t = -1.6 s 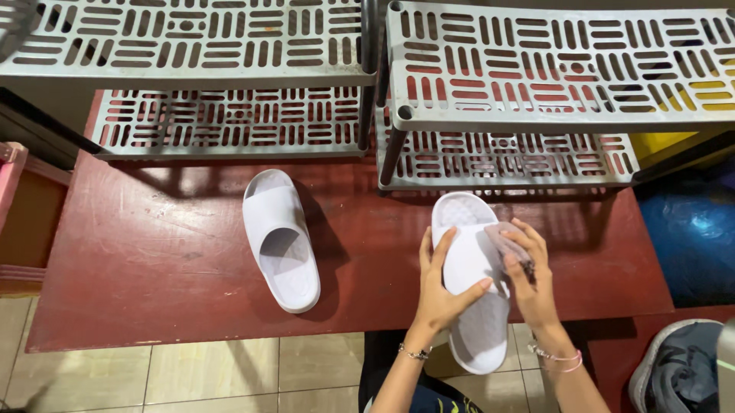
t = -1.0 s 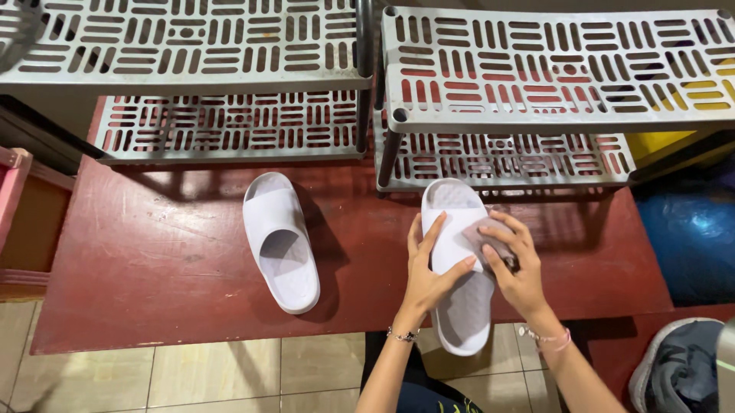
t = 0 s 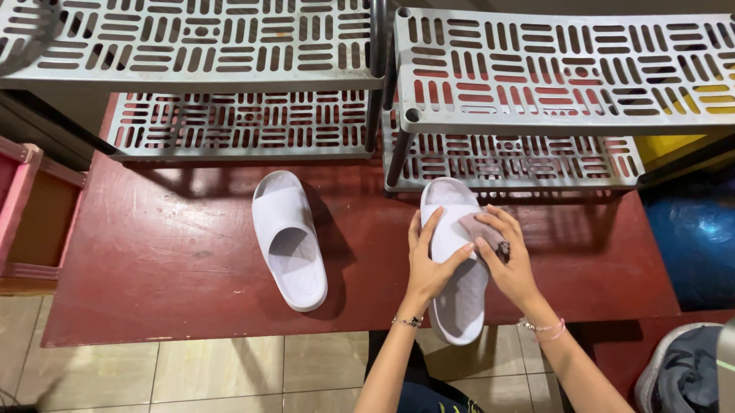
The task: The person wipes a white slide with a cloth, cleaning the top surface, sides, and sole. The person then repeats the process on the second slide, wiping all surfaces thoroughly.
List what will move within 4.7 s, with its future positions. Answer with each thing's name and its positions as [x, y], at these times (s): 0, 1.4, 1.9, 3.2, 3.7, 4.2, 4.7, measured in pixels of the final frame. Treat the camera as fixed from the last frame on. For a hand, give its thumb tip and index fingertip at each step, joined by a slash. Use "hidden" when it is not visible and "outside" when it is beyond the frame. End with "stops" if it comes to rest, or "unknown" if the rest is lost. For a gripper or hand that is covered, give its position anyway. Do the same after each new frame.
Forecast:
white slide sandal: [454, 260] [447, 261] [456, 271] [452, 263] [464, 271] [449, 268] [457, 271]
grey-mauve cloth: [486, 234] [487, 245] [480, 239] [493, 256] [497, 247] [494, 259] [499, 237]
left hand: [471, 250]/[438, 210] [450, 243]/[424, 212] [462, 258]/[438, 222] [437, 239]/[421, 215] [468, 260]/[436, 222] [448, 251]/[430, 225] [446, 247]/[438, 225]
right hand: [479, 241]/[480, 219] [486, 252]/[484, 233] [474, 250]/[474, 226] [492, 268]/[488, 252] [483, 275]/[494, 236] [487, 276]/[486, 252] [493, 247]/[496, 224]

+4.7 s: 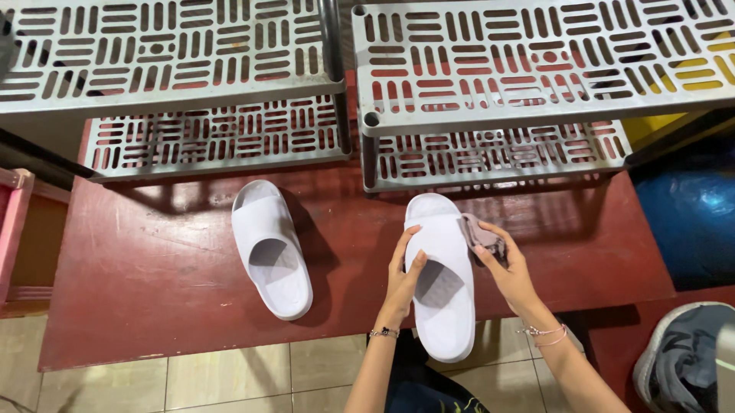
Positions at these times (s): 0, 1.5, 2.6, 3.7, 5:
white slide sandal: [440, 276] [425, 277] [426, 275] [427, 291] [432, 276]
grey-mauve cloth: [482, 239] [464, 255] [461, 257] [466, 217] [454, 242]
left hand: [426, 254]/[419, 230] [415, 255]/[405, 232] [410, 252]/[400, 232] [387, 259]/[404, 238] [455, 280]/[429, 241]
right hand: [477, 248]/[479, 225] [471, 267]/[460, 252] [461, 269]/[456, 254] [467, 218]/[466, 204] [449, 250]/[447, 233]

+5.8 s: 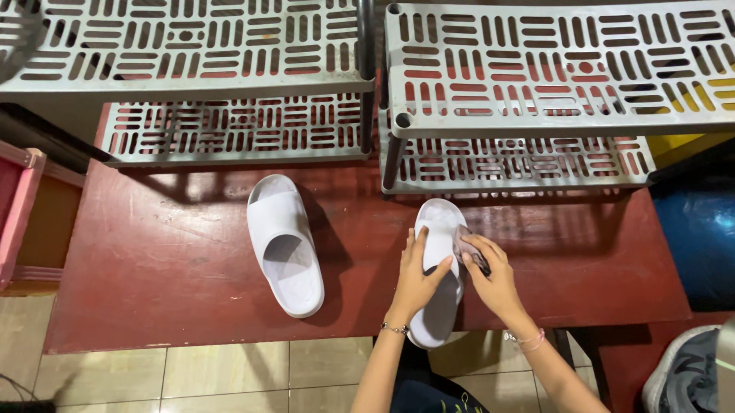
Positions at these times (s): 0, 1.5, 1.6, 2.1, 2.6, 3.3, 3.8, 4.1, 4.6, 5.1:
white slide sandal: [438, 272] [462, 259] [463, 257] [467, 254] [461, 255] [459, 254] [459, 259] [462, 257] stops
grey-mauve cloth: [470, 249] [503, 234] [505, 233] [441, 259] [499, 239] [491, 239] [471, 247] [511, 240] [512, 238] [429, 254]
left hand: [449, 262]/[423, 227] [483, 290]/[480, 260] [443, 264]/[433, 239] [413, 250]/[410, 239] [413, 249]/[410, 237] [422, 251]/[409, 232] [420, 251]/[411, 238] [420, 250]/[412, 241] [419, 251]/[411, 238] [418, 261]/[411, 238]
right hand: [466, 257]/[466, 240] [491, 247]/[498, 227] [493, 246]/[500, 226] [430, 278]/[429, 259] [491, 252]/[489, 236] [480, 252]/[478, 232] [464, 262]/[457, 245] [503, 256]/[496, 238] [504, 242]/[509, 225] [430, 280]/[417, 267]

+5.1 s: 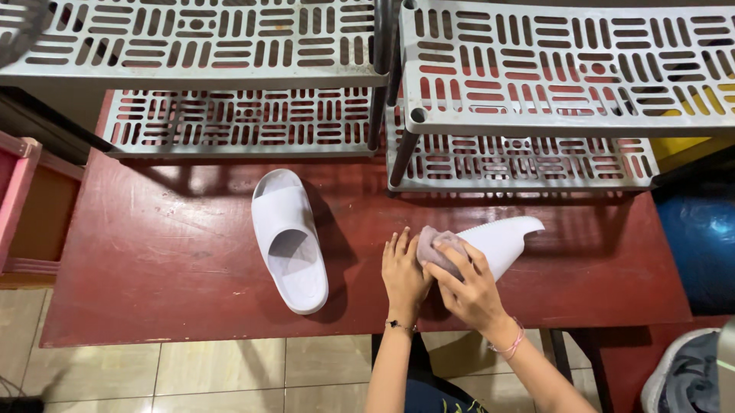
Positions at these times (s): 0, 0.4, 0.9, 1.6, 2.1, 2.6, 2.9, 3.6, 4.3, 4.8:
white slide sandal: [473, 251] [472, 252] [469, 251] [464, 246] [466, 243] [466, 245] [467, 245] [449, 227] [461, 260] [463, 260]
grey-mauve cloth: [440, 249] [463, 237] [520, 227] [493, 240] [518, 230] [482, 248] [495, 272] [525, 262] [496, 243] [498, 285]
left hand: [426, 257]/[419, 234] [426, 247]/[420, 236] [422, 243]/[417, 235] [424, 241]/[420, 234] [434, 249]/[450, 225] [466, 256]/[460, 221] [467, 256]/[460, 221] [452, 267]/[445, 215] [463, 302]/[449, 231] [462, 301]/[449, 232]
right hand: [440, 276]/[428, 262] [464, 263]/[458, 240] [512, 253]/[513, 228] [500, 266]/[490, 242] [511, 244]/[525, 219] [484, 273]/[473, 249] [497, 298]/[484, 279] [526, 273]/[532, 260] [491, 250]/[489, 236] [490, 298]/[491, 284]

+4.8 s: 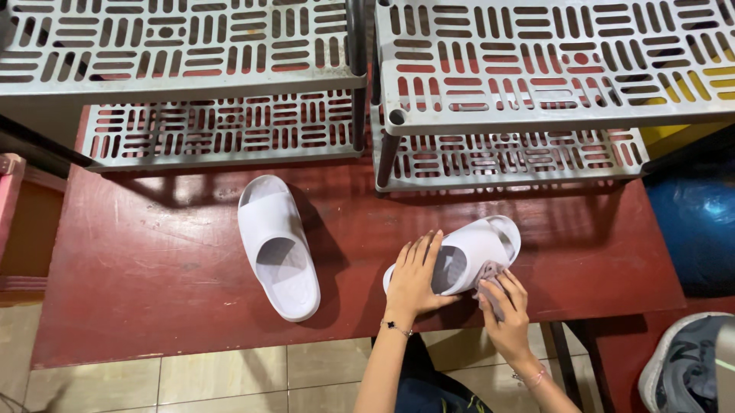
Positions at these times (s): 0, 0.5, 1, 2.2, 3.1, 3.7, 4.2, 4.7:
grey-mauve cloth: [490, 282] [479, 240] [490, 234] [488, 232] [518, 241] [562, 246] [468, 231] [426, 255]
left hand: [455, 300]/[439, 232] [454, 301]/[439, 231] [455, 299]/[441, 231] [455, 301]/[440, 233] [455, 300]/[439, 231] [480, 288]/[433, 239] [355, 258]/[310, 240] [314, 283]/[264, 250]
right hand: [483, 296]/[483, 282] [474, 249]/[475, 235] [486, 232]/[488, 218] [482, 229]/[483, 216] [514, 251]/[513, 237] [581, 235]/[566, 222] [484, 225]/[473, 207] [426, 255]/[431, 240]

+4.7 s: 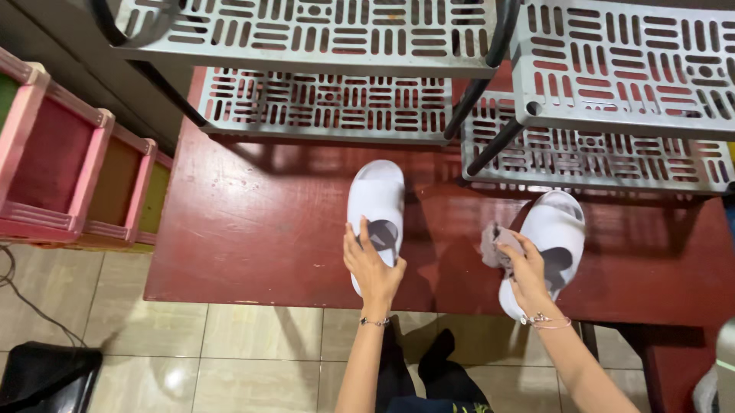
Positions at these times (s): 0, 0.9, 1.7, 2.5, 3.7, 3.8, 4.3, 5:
white slide sandal: [376, 226] [461, 256] stops
grey-mauve cloth: [500, 247] [487, 236] [511, 233] [518, 268] [491, 256] [493, 259] [496, 251] [507, 273]
left hand: [397, 258]/[359, 219] [466, 293]/[462, 237] stops
right hand: [501, 247]/[506, 233] [479, 241]/[485, 230] [507, 238]/[515, 225] [508, 278]/[517, 267] [488, 260]/[488, 241] [492, 266]/[491, 250] [492, 254]/[494, 239] [505, 281]/[506, 269]

